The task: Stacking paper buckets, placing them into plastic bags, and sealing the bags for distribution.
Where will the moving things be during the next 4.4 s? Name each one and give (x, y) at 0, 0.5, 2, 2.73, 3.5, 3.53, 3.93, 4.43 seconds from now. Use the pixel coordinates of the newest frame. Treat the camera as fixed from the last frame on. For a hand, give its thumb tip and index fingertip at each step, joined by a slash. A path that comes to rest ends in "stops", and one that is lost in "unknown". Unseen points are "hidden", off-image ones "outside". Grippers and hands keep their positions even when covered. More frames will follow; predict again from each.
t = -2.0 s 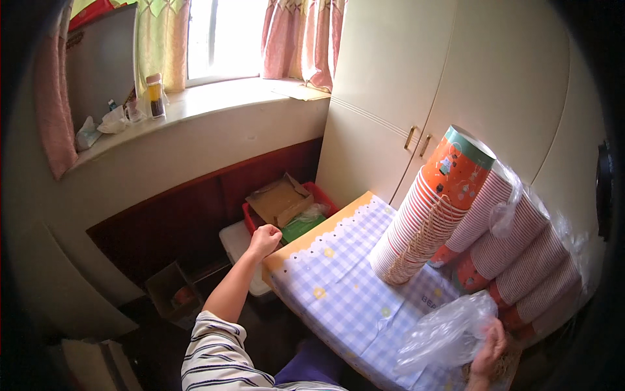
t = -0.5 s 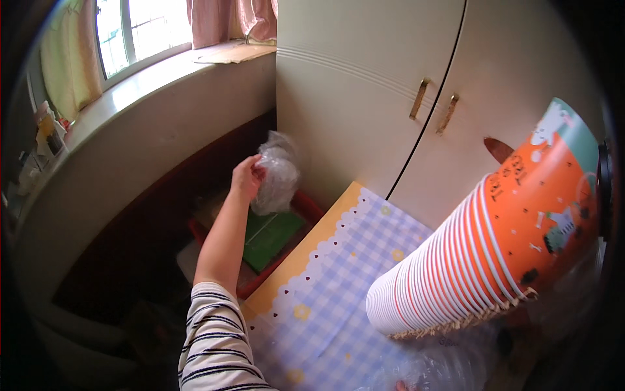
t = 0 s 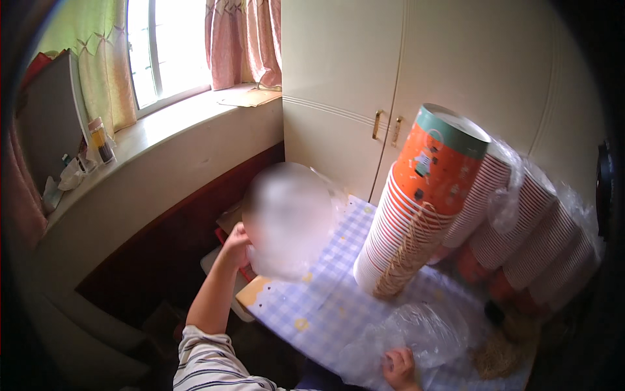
long clear plastic bag: (293, 221) (368, 338) (363, 345) (384, 365) (402, 383) (405, 385) (428, 387) (319, 296)
crumpled clear plastic bag: (410, 340) (475, 333) (256, 210) (258, 230) stops
left hand: (258, 240)/(256, 242) (368, 380)/(372, 368) (249, 238)/(230, 228) (354, 346)/(349, 323) (382, 335)/(405, 296) (388, 340)/(420, 295) (397, 347)/(402, 338) (313, 226)/(309, 225)
right hand: (386, 360)/(389, 355) (474, 338)/(482, 329) (382, 382)/(386, 361) (427, 369)/(436, 345) (448, 356)/(443, 355) (452, 356)/(446, 355) (490, 323)/(482, 320) (427, 261)/(423, 257)

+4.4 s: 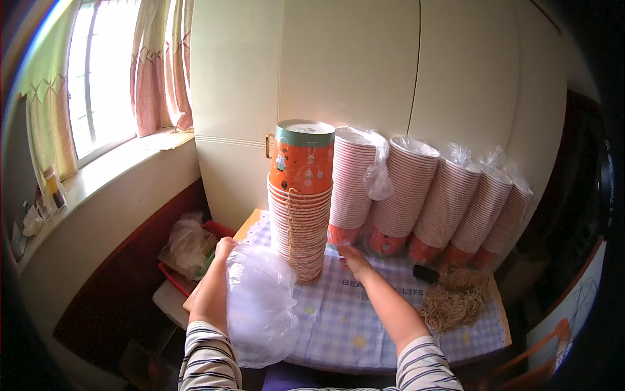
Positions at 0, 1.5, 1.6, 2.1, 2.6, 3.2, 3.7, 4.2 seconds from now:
stack of orange paper buckets with rope handles: (301, 200) (301, 200) (301, 200) (301, 200) (301, 200) (381, 247) (381, 252) (400, 243)
long clear plastic bag: (260, 303) (317, 358) (312, 362) (312, 364) (363, 344) (339, 376) (323, 378) (316, 376)
left hand: (237, 242)/(234, 243) (314, 301)/(316, 299) (320, 313)/(321, 310) (332, 324)/(334, 316) (332, 283)/(336, 285) (367, 351)/(358, 346) (352, 367)/(353, 356) (319, 389)/(332, 379)
right hand: (337, 247)/(336, 246) (408, 318)/(407, 312) (387, 335)/(389, 325) (372, 348)/(364, 349) (460, 313)/(450, 296) (410, 201)/(408, 170) (408, 203)/(404, 177) (357, 384)/(353, 354)

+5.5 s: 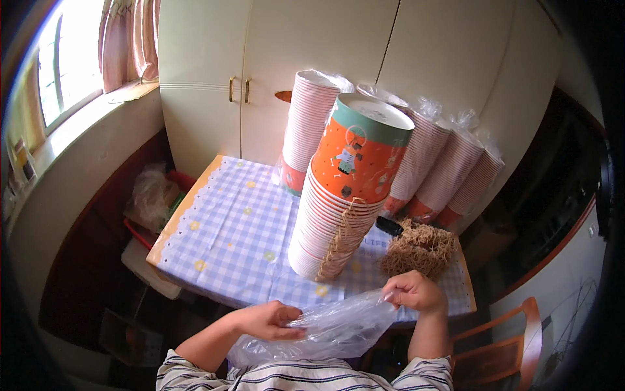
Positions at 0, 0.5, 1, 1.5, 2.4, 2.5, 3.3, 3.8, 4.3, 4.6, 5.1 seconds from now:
long clear plastic bag: (327, 330) (341, 251) (328, 209) (309, 222) (301, 221) (303, 221) (345, 135) (349, 155) (340, 162) (350, 164) (349, 175)
left hand: (300, 338)/(300, 332) (314, 190)/(309, 190) (326, 109)/(330, 107) (243, 207)/(248, 201) (260, 236)/(263, 229) (260, 238)/(263, 232) (277, 228)/(273, 210) (298, 199)/(304, 185) (281, 198)/(278, 180) (332, 210)/(305, 164) (314, 253)/(290, 216)
right hand: (388, 299)/(384, 300) (440, 162)/(432, 171) (399, 119)/(393, 125) (367, 167)/(362, 171) (378, 203)/(376, 205) (375, 212)/(374, 215) (362, 237)/(367, 229) (375, 203)/(361, 195) (375, 220)/(369, 210) (373, 230)/(363, 209) (353, 244)/(353, 232)

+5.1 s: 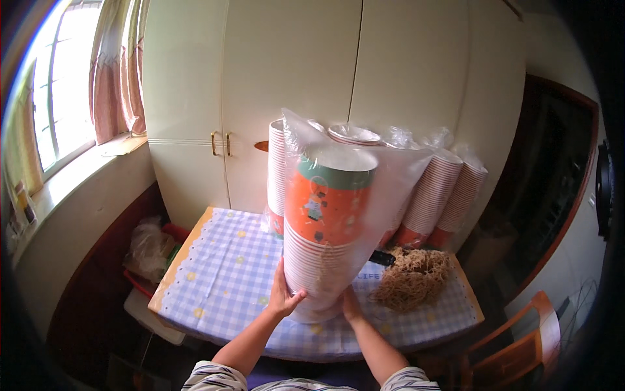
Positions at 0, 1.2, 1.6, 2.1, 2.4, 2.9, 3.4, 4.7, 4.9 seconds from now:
stack of orange paper buckets with rope handles: (324, 235) (366, 237) (330, 213) (299, 239) (307, 242) (315, 235) stops
long clear plastic bag: (334, 215) (373, 240) (331, 222) (303, 253) (314, 255) (326, 248) (320, 249) (313, 250) (313, 250)
left hand: (306, 293)/(281, 260) (306, 299)/(310, 295) (270, 214)/(248, 189) (351, 174)/(349, 164) (369, 188)/(361, 172) (346, 184)/(332, 158) (313, 215)/(323, 179) (295, 235)/(306, 212) (291, 231)/(290, 219)
right hand: (345, 280)/(345, 268) (419, 203)/(434, 183) (440, 248)/(445, 239) (330, 295)/(320, 287) (326, 297)/(313, 313) (407, 245)/(402, 234) (363, 203)/(362, 186) (340, 241)/(337, 222) (332, 216)/(330, 194)

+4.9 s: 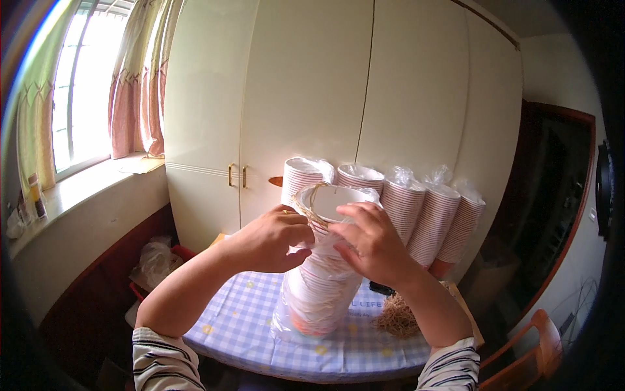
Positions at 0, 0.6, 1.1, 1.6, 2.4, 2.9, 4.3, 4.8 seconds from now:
long clear plastic bag: (322, 272) (318, 270) (313, 276) (305, 280) (301, 275) (305, 262) (327, 208) (330, 199)
left hand: (304, 255)/(304, 245) (274, 235)/(274, 231) (277, 255)/(281, 248) (276, 251)/(282, 243) (265, 232)/(277, 225) (274, 196)/(281, 202) (297, 160)/(279, 153) (340, 146)/(335, 143)
right hand: (340, 243)/(339, 224) (346, 246)/(346, 241) (311, 190)/(329, 213) (293, 194)/(301, 202) (322, 270)/(306, 255) (320, 252)/(322, 226) (394, 86)/(388, 88) (405, 54)/(420, 48)

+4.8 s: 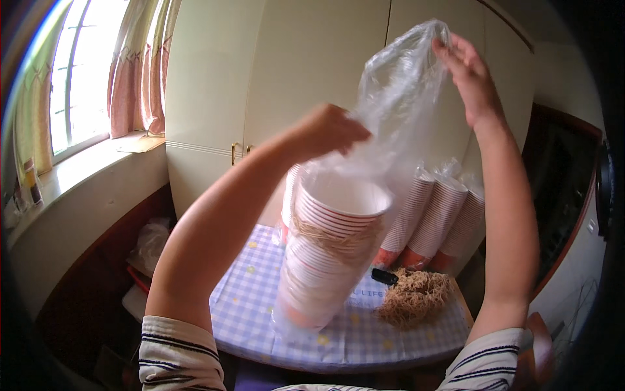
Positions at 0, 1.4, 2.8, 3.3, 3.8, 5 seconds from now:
stack of orange paper buckets with rope handles: (325, 252) (325, 252) (325, 252) (335, 252) (345, 251) (343, 258)
long clear plastic bag: (352, 186) (357, 169) (364, 190) (378, 210) (383, 213) (366, 219)
left hand: (362, 130)/(356, 127) (316, 87)/(303, 60) (289, 135)/(289, 135) (285, 305)/(284, 296) (325, 353)/(313, 332) (289, 336)/(289, 333)
right hand: (440, 42)/(450, 38) (480, 84)/(465, 70) (424, 155)/(414, 156) (375, 265)/(363, 258) (381, 278)/(366, 271) unknown

